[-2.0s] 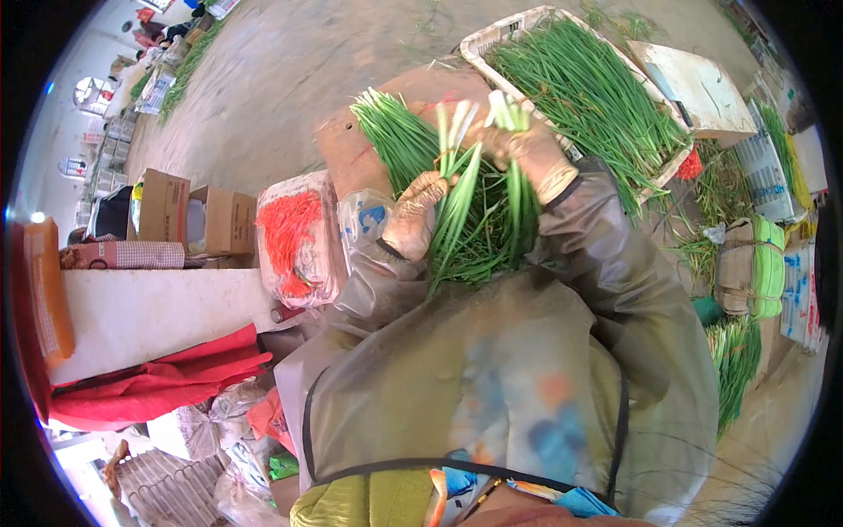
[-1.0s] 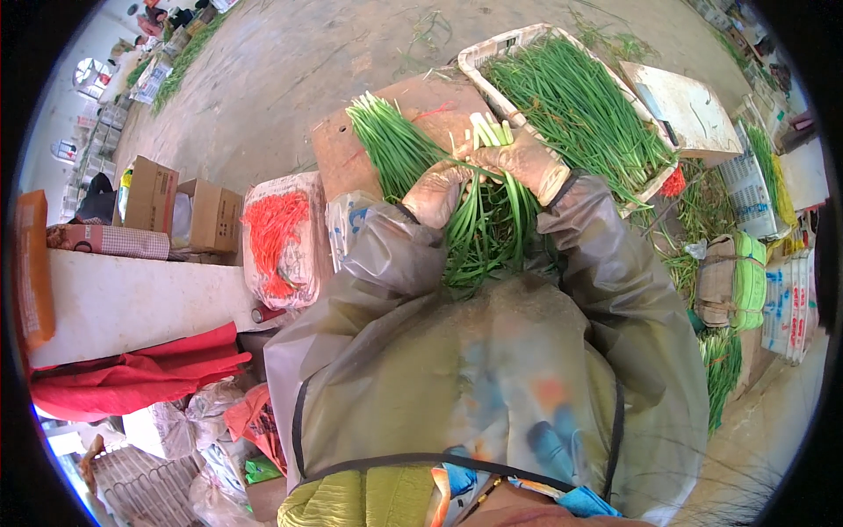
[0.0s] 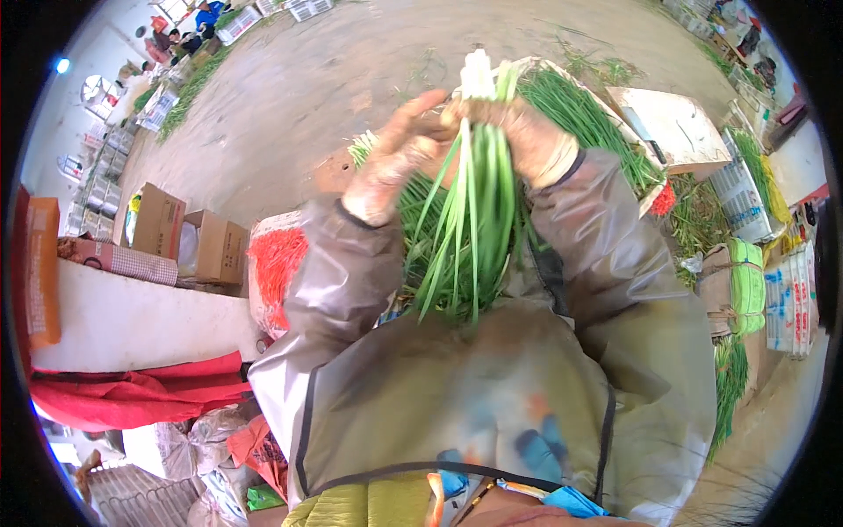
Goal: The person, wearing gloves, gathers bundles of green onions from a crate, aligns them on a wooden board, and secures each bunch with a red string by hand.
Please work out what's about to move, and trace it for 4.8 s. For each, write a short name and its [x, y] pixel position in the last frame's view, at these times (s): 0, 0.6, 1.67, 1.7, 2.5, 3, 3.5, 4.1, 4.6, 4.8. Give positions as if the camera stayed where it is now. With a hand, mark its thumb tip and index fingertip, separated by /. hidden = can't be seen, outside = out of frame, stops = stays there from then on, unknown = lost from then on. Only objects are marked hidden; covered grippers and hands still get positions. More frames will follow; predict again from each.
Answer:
small bunch of green onions: [479, 191] [457, 247] [446, 125] [441, 127] [502, 168] [550, 173] [608, 70] hidden hidden hidden
large bundle of green onions: [414, 200] [414, 200] [414, 200] [414, 200] [414, 200] [414, 200] [414, 200] [394, 180] stops
left hand: [437, 152]/[441, 115] [480, 191]/[492, 184] [365, 19]/[375, 23] [364, 26]/[375, 29] [445, 243]/[442, 223] [404, 280]/[397, 279] [476, 282]/[481, 277] [384, 204]/[371, 200] [395, 183]/[376, 187] [388, 182]/[392, 182]
right hand: [463, 109]/[451, 116] [451, 135]/[440, 121] [391, 109]/[397, 55] [393, 109]/[396, 67] [534, 65]/[491, 41] [631, 84]/[602, 57] outside [406, 159]/[412, 146] [418, 175]/[425, 171] [395, 183]/[411, 166]

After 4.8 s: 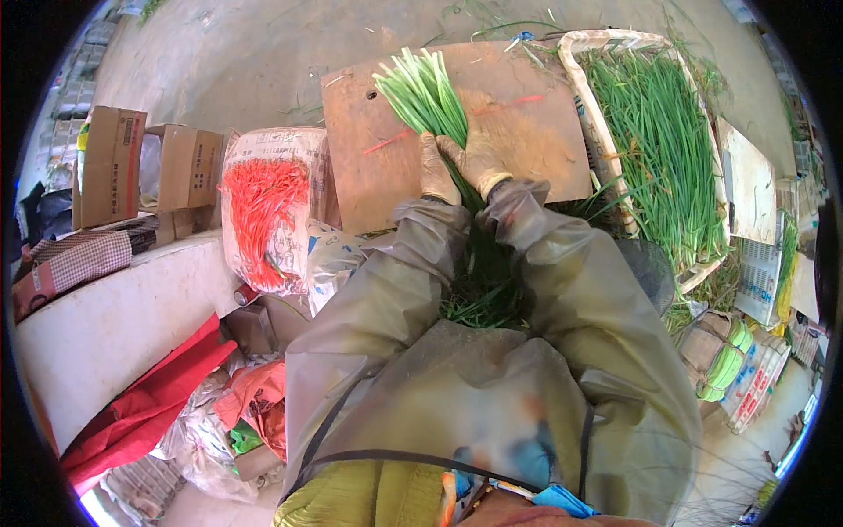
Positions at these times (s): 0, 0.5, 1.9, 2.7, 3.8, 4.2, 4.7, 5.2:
large bundle of green onions: [454, 158] [469, 202] [585, 468] stops
small bunch of green onions: hidden hidden [666, 187] [736, 214] [517, 362] [503, 366] [488, 359] [476, 342]
left hand: [430, 134]/[433, 127] [446, 229]/[425, 199] [487, 322]/[495, 299] [521, 312]/[541, 285] [514, 383]/[525, 352] [488, 415]/[512, 359] [473, 402]/[488, 351] [457, 369]/[485, 327]
right hand: [441, 138]/[466, 112] [454, 141]/[488, 103] [663, 235]/[673, 230] [718, 271]/[713, 277] [631, 269]/[640, 243] [555, 332]/[548, 334] [620, 278]/[631, 261] [546, 307]/[540, 295]

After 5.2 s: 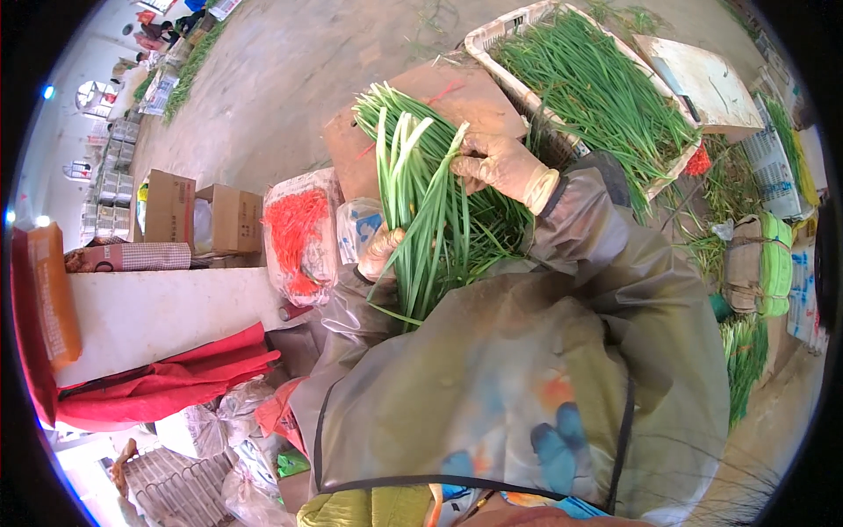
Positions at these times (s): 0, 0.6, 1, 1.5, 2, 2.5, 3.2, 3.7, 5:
small bunch of green onions: [416, 211] [424, 207] [423, 212] [420, 219] [424, 202] [428, 201] [470, 210] [456, 207] [599, 103]
left hand: [404, 231]/[432, 212] [439, 237]/[430, 204] [430, 246]/[426, 215] [410, 217]/[424, 196] [434, 216]/[442, 188] [433, 197]/[437, 179] [415, 231]/[419, 223] [439, 218]/[450, 196] [444, 219]/[436, 194]
right hand: [452, 163]/[450, 162] [466, 158]/[476, 156] [527, 124]/[540, 114] [459, 136]/[454, 158] [439, 140]/[443, 141] [455, 140]/[454, 139] [516, 128]/[511, 134] [450, 141]/[449, 132] outside

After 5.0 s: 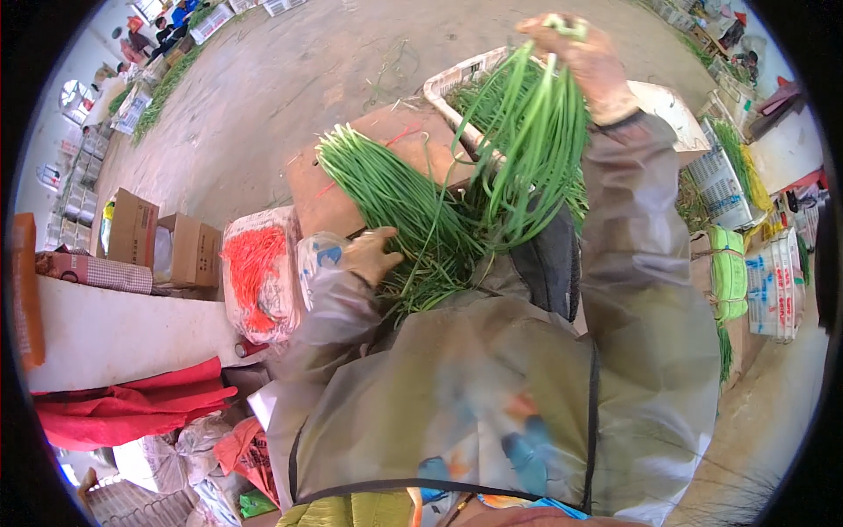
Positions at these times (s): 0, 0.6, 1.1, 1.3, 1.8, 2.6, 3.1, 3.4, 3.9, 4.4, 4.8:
large bundle of green onions: [393, 195] [393, 195] [393, 195] [393, 195] [393, 195] [370, 190] [380, 176] stops
small bunch of green onions: [537, 138] [427, 232] [366, 175] [340, 111] [443, 171] hidden hidden hidden hidden hidden hidden
red string: [399, 136] [399, 136] [399, 136] [399, 136] [399, 136] [399, 136] [399, 136] [399, 136] [399, 136] [331, 184] [345, 186]
left hand: [397, 256]/[390, 232] [448, 206]/[463, 186] [346, 102]/[348, 94] [356, 77]/[356, 63] [504, 245]/[518, 221] [353, 195]/[346, 194] [391, 187]/[365, 182] [381, 203]/[370, 179] [345, 191]/[342, 183] [324, 189]/[319, 186] [350, 203]/[345, 202]
right hand: [535, 28]/[523, 24] [391, 108]/[387, 97] [462, 27]/[442, 22] [474, 68]/[464, 59] [451, 76]/[437, 74] [362, 175]/[374, 147] [379, 178]/[388, 156] [367, 190]/[387, 152] [366, 193]/[381, 155] stops

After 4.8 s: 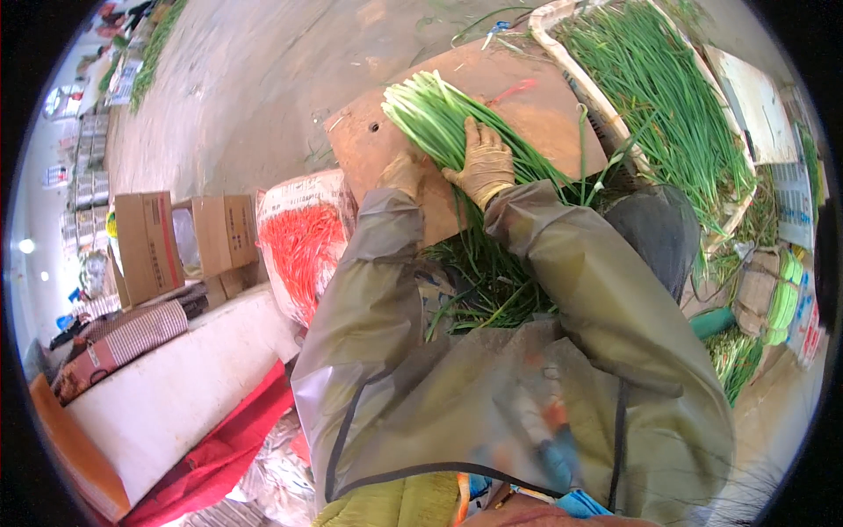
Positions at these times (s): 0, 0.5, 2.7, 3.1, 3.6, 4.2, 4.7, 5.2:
large bundle of green onions: [477, 148] [484, 153] [471, 184] [474, 181] [470, 184] [473, 184] [483, 178] [495, 166]
red string: [424, 158] [417, 159] [466, 121] [467, 109] [473, 104] [473, 106] [470, 113] [474, 103]
left hand: [425, 168]/[416, 165] [405, 165]/[405, 164] [458, 131]/[459, 119] [455, 123]/[453, 112] [454, 122]/[448, 115] [458, 121]/[453, 116] [468, 116]/[461, 109] [474, 111]/[466, 100]
right hand: [449, 169]/[474, 119] [447, 168]/[473, 117] [461, 120]/[458, 114] [457, 123]/[456, 108] [464, 118]/[462, 115] [465, 120]/[463, 116] [462, 112]/[466, 128] [482, 103]/[480, 104]

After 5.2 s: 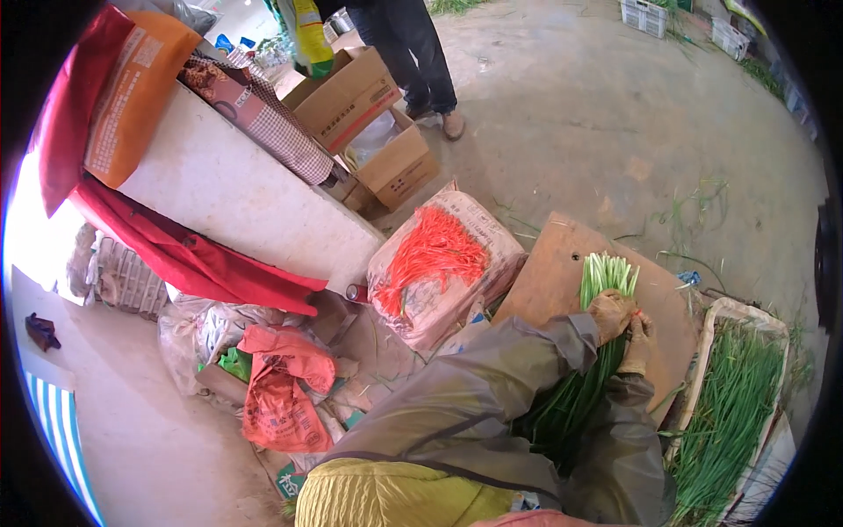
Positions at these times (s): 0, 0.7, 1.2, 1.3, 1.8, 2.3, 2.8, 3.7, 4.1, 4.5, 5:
large bundle of green onions: [599, 362] [595, 360] [601, 368] [592, 358] [590, 368] [661, 447] [669, 410] [574, 341] [597, 350] [577, 325] [570, 330]
red string: [636, 315] [626, 311] [621, 331] [618, 328] [608, 317] [650, 319] [594, 326] [625, 359] [629, 354] [613, 356] [614, 354]
left hand: [629, 319]/[633, 306] [621, 324]/[623, 309] [603, 362]/[612, 348] [605, 363]/[610, 353] [592, 340]/[592, 327] [655, 391]/[676, 399] [618, 330]/[673, 348] [502, 309]/[513, 294] [574, 340]/[598, 295] [608, 355]/[629, 315] [607, 364]/[618, 325]
right hand: [637, 317]/[635, 316] [639, 306]/[636, 308] [581, 336]/[583, 332] [575, 304]/[577, 306] [595, 371]/[616, 352] [680, 392]/[683, 370] [643, 324]/[653, 319] [570, 415]/[564, 415] [624, 372]/[621, 379] [608, 377]/[595, 384] [640, 313]/[638, 312]

